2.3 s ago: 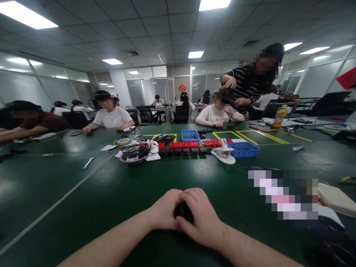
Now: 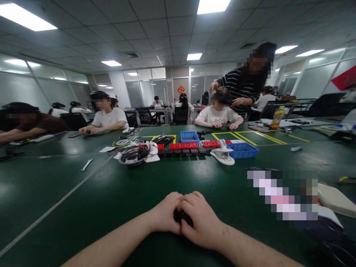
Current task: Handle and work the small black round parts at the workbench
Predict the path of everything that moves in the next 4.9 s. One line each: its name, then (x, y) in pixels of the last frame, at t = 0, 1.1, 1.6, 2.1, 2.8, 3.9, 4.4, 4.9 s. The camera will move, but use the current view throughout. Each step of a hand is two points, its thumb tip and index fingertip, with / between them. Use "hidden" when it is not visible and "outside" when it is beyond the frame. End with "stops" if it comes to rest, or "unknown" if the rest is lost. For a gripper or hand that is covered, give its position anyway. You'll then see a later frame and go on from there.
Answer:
black threaded cylindrical part: (178, 215) (181, 214) (179, 212) (183, 223) (189, 214) (185, 222) (188, 217) (180, 224)
black round ring cap: (184, 216) (186, 214) (184, 212) (190, 224) (193, 214) (191, 221) (192, 217) (186, 227)
left hand: (185, 230)/(189, 212) (190, 235)/(190, 207) (187, 226)/(187, 212) (189, 236)/(196, 212) (197, 236)/(189, 211) (195, 239)/(194, 210) (195, 230)/(192, 214) (190, 239)/(193, 225)
right hand: (186, 222)/(179, 216) (176, 220)/(183, 208) (183, 217)/(181, 212) (190, 231)/(183, 228) (182, 219)/(187, 205) (188, 229)/(183, 212) (186, 222)/(187, 212) (197, 242)/(185, 247)

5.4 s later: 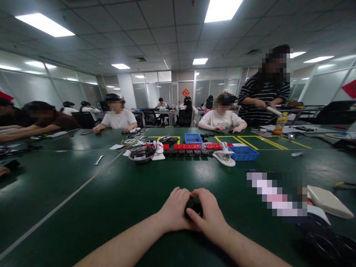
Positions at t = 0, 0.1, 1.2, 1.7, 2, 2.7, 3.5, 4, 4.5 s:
black round ring cap: (195, 210) (195, 206) (193, 217) (194, 209) (195, 210) (194, 213) (196, 208) (191, 216) (196, 209)
right hand: (188, 209)/(191, 198) (188, 210)/(192, 202) (193, 221)/(185, 214) (191, 207)/(194, 204) (193, 209)/(192, 207) (193, 215)/(188, 208) (189, 210)/(192, 206) (199, 224)/(191, 224) (188, 213)/(192, 207)

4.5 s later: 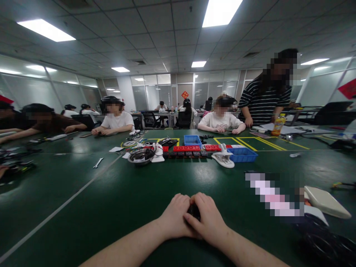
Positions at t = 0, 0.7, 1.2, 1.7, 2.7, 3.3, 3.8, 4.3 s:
black threaded cylindrical part: (191, 211) (186, 217) (188, 216) (191, 212) (187, 219) (191, 213) (186, 217) (188, 216)
black round ring cap: (195, 211) (192, 220) (193, 216) (194, 212) (193, 219) (194, 213) (192, 219) (193, 216)
left hand: (202, 240)/(196, 208) (192, 233)/(195, 217) (198, 236)/(195, 212) (199, 230)/(193, 213) (196, 238)/(199, 212) (200, 234)/(197, 209) unknown
right hand: (187, 214)/(191, 209) (194, 223)/(187, 221) (187, 220)/(188, 212) (187, 216)/(192, 212) (192, 222)/(186, 218) (188, 214)/(191, 211) (193, 220)/(187, 217) (191, 220)/(187, 212)

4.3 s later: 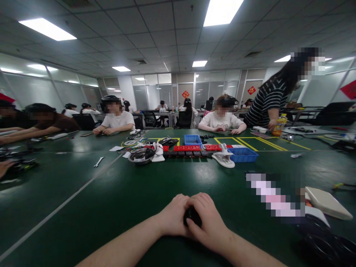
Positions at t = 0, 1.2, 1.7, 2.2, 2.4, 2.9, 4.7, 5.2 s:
black threaded cylindrical part: (188, 216) (187, 218) (187, 216) (189, 210) (189, 211) (185, 203) hidden hidden
black round ring cap: (193, 216) (192, 219) (192, 216) (193, 210) (193, 211) (200, 199) stops
right hand: (191, 220)/(187, 212) (196, 225)/(187, 218) (190, 222)/(185, 212) (189, 215)/(190, 206) (190, 214)/(189, 205) (198, 202)/(199, 199) (199, 204)/(197, 194) (199, 204)/(196, 194)

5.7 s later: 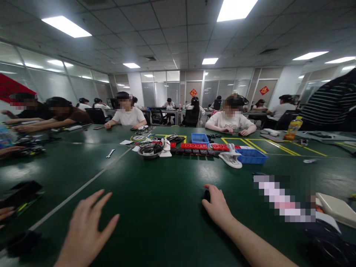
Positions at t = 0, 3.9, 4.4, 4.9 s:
black round ring cap: (207, 196) hidden (35, 235) hidden
right hand: (206, 200)/(203, 187) (202, 199)/(198, 198) (209, 194)/(202, 188) unknown

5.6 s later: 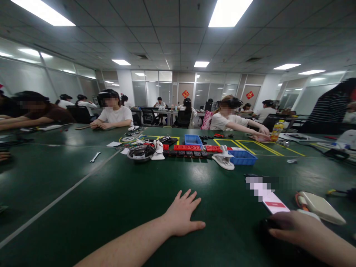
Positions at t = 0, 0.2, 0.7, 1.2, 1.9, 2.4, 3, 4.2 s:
black round fitting with cap: hidden (239, 235) (189, 199) (187, 196) (188, 194) (188, 195) (185, 201) (185, 204)

